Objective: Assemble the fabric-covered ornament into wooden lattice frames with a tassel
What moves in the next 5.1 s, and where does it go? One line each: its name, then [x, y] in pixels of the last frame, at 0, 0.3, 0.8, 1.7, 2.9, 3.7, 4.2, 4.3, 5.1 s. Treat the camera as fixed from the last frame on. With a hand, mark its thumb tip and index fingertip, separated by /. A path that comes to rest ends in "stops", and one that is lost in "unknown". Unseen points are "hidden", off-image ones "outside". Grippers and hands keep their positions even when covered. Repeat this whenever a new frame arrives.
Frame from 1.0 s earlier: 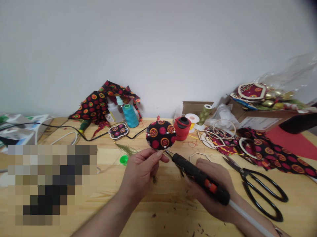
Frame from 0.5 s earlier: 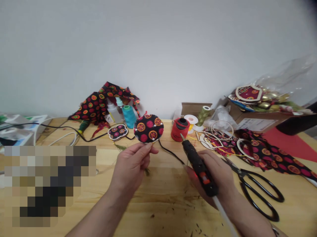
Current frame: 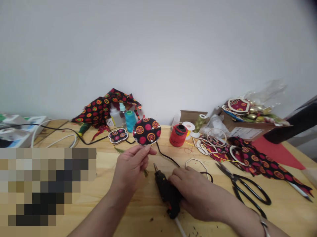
black hot glue gun: [166, 190] [164, 170] [176, 166] stops
round fabric-covered ornament with tassel: [147, 131] [150, 134] [170, 147] [175, 148] stops
left hand: [152, 146]/[152, 151] [154, 147]/[156, 154] [168, 161]/[169, 172] [167, 158]/[174, 171] [175, 161]/[176, 167] [175, 164]/[177, 165] stops
right hand: [183, 199]/[174, 191] [176, 168]/[166, 166] [186, 151]/[180, 158] [182, 155]/[183, 161] stops

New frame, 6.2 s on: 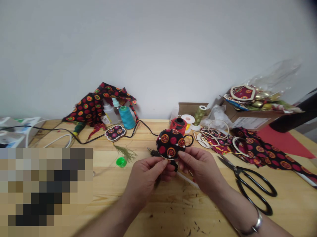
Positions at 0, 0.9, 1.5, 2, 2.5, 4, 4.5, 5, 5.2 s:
round fabric-covered ornament with tassel: [170, 144] [171, 144] [170, 145] [169, 145] [170, 146] [175, 143] [170, 149] [165, 146] [163, 144]
left hand: [171, 160]/[173, 163] [172, 160]/[173, 163] [171, 160]/[173, 161] [169, 159]/[172, 163] [170, 159]/[174, 163] [154, 145]/[164, 146] [165, 154]/[168, 153] [163, 153]/[164, 153] [160, 151]/[162, 149]
right hand: [176, 152]/[180, 160] [177, 153]/[180, 160] [177, 153]/[179, 160] [175, 154]/[179, 162] [175, 154]/[179, 161] [184, 149]/[185, 156] [178, 153]/[181, 160] [188, 144]/[177, 158] [172, 158]/[175, 164]

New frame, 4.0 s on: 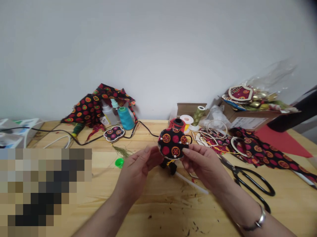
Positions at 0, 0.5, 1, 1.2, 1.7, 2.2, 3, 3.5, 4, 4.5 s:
round fabric-covered ornament with tassel: [173, 144] [168, 149] [164, 147] [161, 145] [162, 145] [163, 146] [164, 147] [164, 147] [164, 146] [159, 143]
left hand: [152, 146]/[162, 147] [164, 155]/[166, 154] [162, 153]/[163, 153] [159, 151]/[160, 150] [160, 152]/[161, 152] [162, 153]/[163, 152] [162, 155]/[164, 153] [162, 154]/[164, 153] [162, 154]/[163, 154] [156, 150]/[158, 149]
right hand: [182, 150]/[183, 156] [176, 153]/[180, 161] [186, 144]/[175, 158] [171, 158]/[174, 165] [164, 168]/[166, 169] [167, 164]/[165, 165] [168, 164]/[167, 168] [172, 160]/[171, 171] [162, 175]/[162, 179] [167, 170]/[167, 175]

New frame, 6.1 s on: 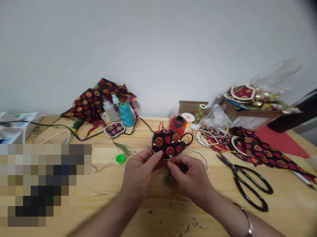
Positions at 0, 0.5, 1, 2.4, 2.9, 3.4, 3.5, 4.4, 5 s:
left hand: [165, 151]/[167, 150] [165, 151]/[167, 150] [166, 151]/[167, 150] [165, 152]/[166, 152] [164, 149]/[165, 149] [163, 146]/[164, 145] [163, 141]/[163, 142] [161, 149]/[162, 148] [164, 150]/[165, 149]
right hand: [169, 163]/[167, 169] [170, 162]/[166, 169] [170, 162]/[166, 170] [170, 161]/[176, 172] [170, 160]/[168, 170] [166, 172]/[164, 179] [166, 175]/[164, 182] [170, 173]/[176, 186] [184, 142]/[180, 158]

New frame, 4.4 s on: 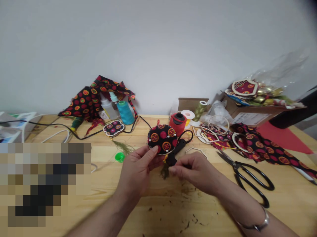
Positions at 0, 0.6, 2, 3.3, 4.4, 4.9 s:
black hot glue gun: [171, 157] [171, 157] [171, 157] [161, 158] [237, 126] [239, 128]
round fabric-covered ornament with tassel: [162, 139] [165, 141] hidden [156, 205] [169, 169] [168, 169]
right hand: [170, 170]/[175, 183] [183, 139]/[179, 156] [191, 162]/[189, 169] [174, 158]/[167, 153] [213, 138]/[215, 121] [226, 140]/[217, 124]

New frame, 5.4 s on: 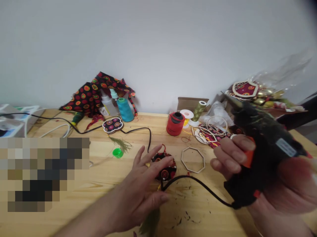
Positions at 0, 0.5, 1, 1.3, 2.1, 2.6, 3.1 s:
black hot glue gun: [265, 142] [196, 164] [174, 169] [172, 168] [177, 168] [178, 169] [182, 167]
left hand: [166, 191]/[172, 160] [153, 218]/[159, 185] [160, 226]/[161, 189] [160, 221]/[159, 193] [156, 175]/[152, 147] [162, 180]/[157, 147] [160, 177]/[156, 148]
right hand: [296, 154]/[246, 152] [186, 166]/[187, 180] [165, 172]/[174, 184] [164, 171]/[169, 181] [169, 171]/[177, 183] [169, 170]/[175, 182] [174, 168]/[183, 182]

